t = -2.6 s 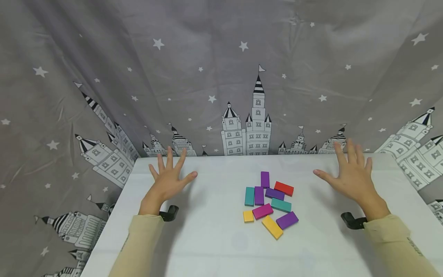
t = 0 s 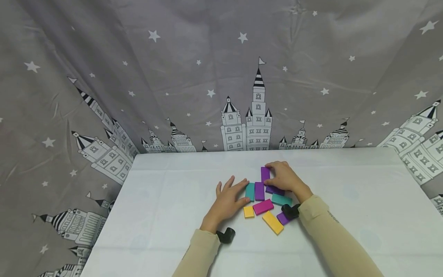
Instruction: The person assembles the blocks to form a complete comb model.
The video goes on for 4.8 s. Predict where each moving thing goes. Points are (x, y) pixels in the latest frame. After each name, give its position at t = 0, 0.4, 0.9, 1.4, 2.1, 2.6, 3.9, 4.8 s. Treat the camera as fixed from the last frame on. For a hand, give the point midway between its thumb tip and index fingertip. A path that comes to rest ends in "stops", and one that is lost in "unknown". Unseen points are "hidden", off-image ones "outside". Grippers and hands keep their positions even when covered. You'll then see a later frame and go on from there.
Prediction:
teal rectangular block: (250, 192) (250, 192) (239, 186) (226, 177) (223, 174) stops
purple rectangular block: (265, 175) (265, 175) (265, 175) (265, 175) (265, 175) (265, 175) (257, 164) (237, 156)
left hand: (241, 190) (242, 191) (230, 185) (217, 176) (214, 172) stops
right hand: (257, 173) (257, 173) (257, 173) (256, 174) (256, 174) (256, 174) (249, 164) (228, 155)

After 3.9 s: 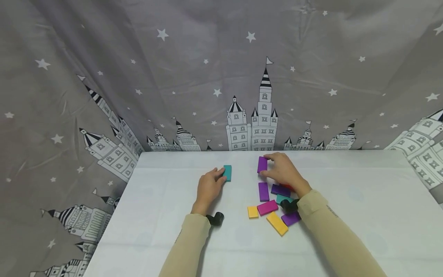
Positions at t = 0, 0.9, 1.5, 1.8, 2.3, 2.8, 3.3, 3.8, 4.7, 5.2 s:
purple rectangular block: (262, 165) (242, 156) (231, 155) (229, 155) stops
right hand: (254, 164) (233, 155) (223, 154) (221, 155) (221, 157) (222, 155) (222, 156) (229, 150) (254, 173) (256, 186)

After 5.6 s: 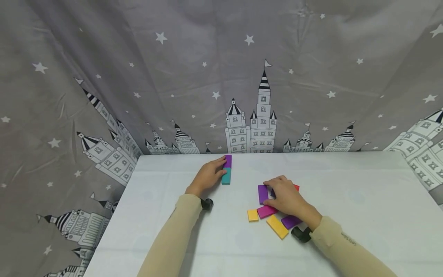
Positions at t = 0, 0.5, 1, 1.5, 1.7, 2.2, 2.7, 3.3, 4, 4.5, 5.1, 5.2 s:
purple rectangular block: (263, 194) (262, 192) (262, 192) (255, 188) (250, 187) (238, 188) (232, 189) (227, 192) stops
right hand: (255, 193) (254, 191) (254, 191) (248, 189) (242, 188) (231, 188) (224, 190) (219, 192) (218, 191) (217, 191) (233, 183) (237, 184)

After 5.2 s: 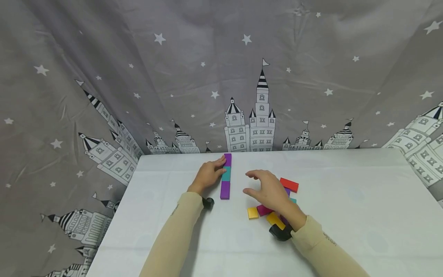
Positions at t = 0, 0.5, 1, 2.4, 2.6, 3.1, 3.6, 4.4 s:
small yellow square block: (253, 213) (253, 213) (253, 213) (242, 208) (239, 208) (233, 205) (226, 205) (226, 205)
right hand: (237, 182) (251, 196) (245, 214) (236, 209) (233, 208) (226, 205) (220, 204) (219, 204)

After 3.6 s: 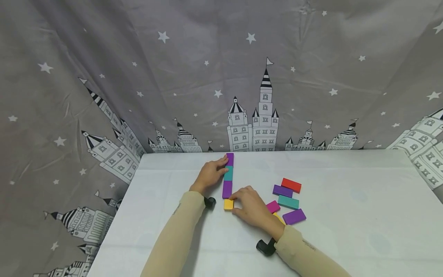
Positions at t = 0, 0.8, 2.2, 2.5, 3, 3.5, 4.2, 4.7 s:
pink rectangular block: (273, 207) (273, 207) (273, 207) (273, 207) (273, 207) (269, 212) (265, 211) (264, 211)
right hand: (223, 204) (221, 204) (237, 192) (253, 194) (259, 205) (258, 210) stops

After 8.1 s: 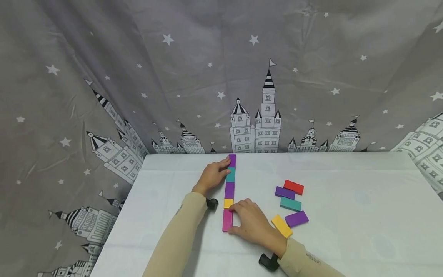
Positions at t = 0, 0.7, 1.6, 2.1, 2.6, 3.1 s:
right hand: (221, 220) (221, 218) (249, 203) (268, 211) (272, 221) (270, 223)

